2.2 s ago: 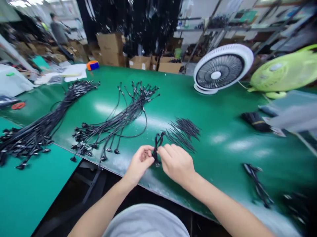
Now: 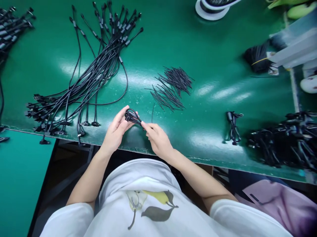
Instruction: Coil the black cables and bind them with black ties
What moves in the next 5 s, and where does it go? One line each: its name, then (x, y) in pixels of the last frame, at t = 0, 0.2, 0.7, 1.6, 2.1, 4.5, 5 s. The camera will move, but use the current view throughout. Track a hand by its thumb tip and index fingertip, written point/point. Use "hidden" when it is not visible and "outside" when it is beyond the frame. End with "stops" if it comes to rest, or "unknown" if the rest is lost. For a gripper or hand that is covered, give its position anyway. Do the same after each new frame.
black cable: (137, 121) (140, 125) (142, 124) (156, 125) (246, 122) hidden hidden
black cable: hidden hidden hidden hidden hidden (5, 64) (42, 49)
left hand: (127, 119)/(129, 107) (131, 129)/(132, 110) (138, 133)/(142, 115) (135, 125)/(135, 116) (102, 126)/(100, 118) (32, 169)/(42, 168) (2, 220)/(20, 220)
right hand: (149, 134)/(140, 123) (151, 136)/(141, 125) (143, 132)/(139, 117) (166, 130)/(162, 121) (243, 129)/(247, 129) unknown

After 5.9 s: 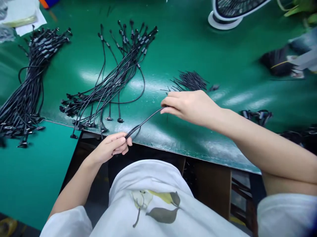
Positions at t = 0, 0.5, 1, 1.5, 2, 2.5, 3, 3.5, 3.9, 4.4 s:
black cable: (146, 120) (118, 109) (131, 126) (140, 129) (139, 136) (145, 140) (144, 139) (150, 147) (158, 150) (157, 116)
left hand: (125, 137)/(130, 144) (96, 121)/(103, 119) (133, 133)/(139, 133) (136, 135)/(137, 143) (143, 144)/(145, 145) (143, 139)/(149, 147) (147, 138)/(143, 147) (155, 138)/(158, 151) (164, 144)/(161, 154) (161, 119)/(160, 125)
right hand: (161, 110)/(163, 107) (171, 117)/(166, 113) (144, 145)/(145, 147) (148, 115)/(147, 126) (142, 120)/(141, 125) (149, 117)/(140, 127) (153, 133)/(146, 130) (159, 142)/(160, 140) (167, 144)/(164, 143) (186, 107)/(187, 106)

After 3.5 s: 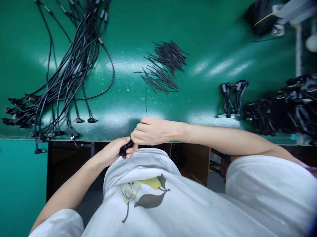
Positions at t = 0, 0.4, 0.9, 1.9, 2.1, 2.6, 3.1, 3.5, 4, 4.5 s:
black cable: (127, 147) (137, 148) (129, 111) (139, 111) (129, 123) (134, 116) (132, 113) (135, 129) (130, 114) (135, 113)
left hand: (132, 136)/(137, 148) (142, 141)/(141, 150) (133, 115)/(135, 120) (137, 122)/(141, 120) (135, 124)/(132, 111) (132, 121)/(138, 119) (130, 124)/(139, 127) (123, 130)/(137, 126) (135, 125)/(136, 116) (143, 126)/(140, 111)
right hand: (136, 140)/(138, 136) (146, 139)/(143, 138) (165, 90)/(166, 89) (134, 130)/(132, 126) (135, 130)/(135, 126) (133, 120)/(137, 122) (132, 110)/(137, 118) (127, 122)/(134, 129) (131, 112)/(136, 122) (136, 118)/(136, 123)

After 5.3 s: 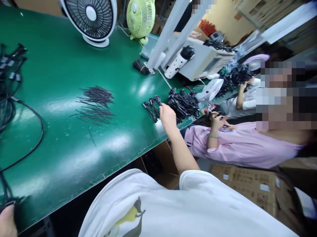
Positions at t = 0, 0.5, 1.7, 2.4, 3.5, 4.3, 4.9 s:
black cable: hidden hidden outside hidden (3, 205) outside (47, 183)

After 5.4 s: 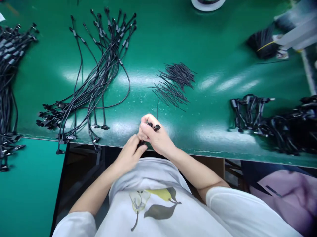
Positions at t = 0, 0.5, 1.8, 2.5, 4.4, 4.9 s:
black cable: (147, 134) (142, 134) (160, 131) (147, 129) (151, 125) (146, 119)
left hand: (146, 144)/(149, 138) (145, 138)/(148, 141) (156, 137)/(157, 145) (149, 128)/(148, 132) (152, 125)/(151, 126) (149, 131)/(153, 133)
right hand: (139, 123)/(142, 124) (134, 115)/(138, 119) (157, 111)/(153, 120) (196, 98)/(193, 94) (145, 132)/(150, 130) (149, 119)/(151, 127)

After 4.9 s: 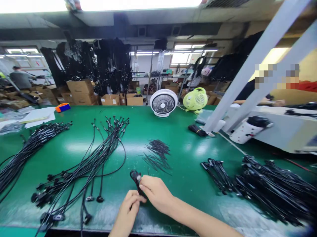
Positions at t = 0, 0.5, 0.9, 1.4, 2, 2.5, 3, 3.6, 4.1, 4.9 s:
black cable: (139, 185) (143, 193) (140, 193) (183, 177) hidden hidden hidden hidden hidden hidden
black cable: hidden hidden hidden hidden hidden hidden hidden (66, 190) (88, 177) (79, 139)
left hand: (142, 197)/(146, 201) (144, 210)/(145, 223) (145, 205)/(144, 191) (164, 225)/(168, 208) outside outside outside (62, 212)/(66, 203) (66, 209)/(69, 211) (5, 228)/outside
right hand: (141, 184)/(143, 194) (145, 186)/(148, 196) (144, 198)/(142, 197) (194, 191)/(188, 181) (230, 179)/(226, 172) (203, 187)/(211, 195) (140, 186)/(141, 181) (112, 197)/(111, 198) (101, 164)/(99, 164) (110, 112)/(112, 118)

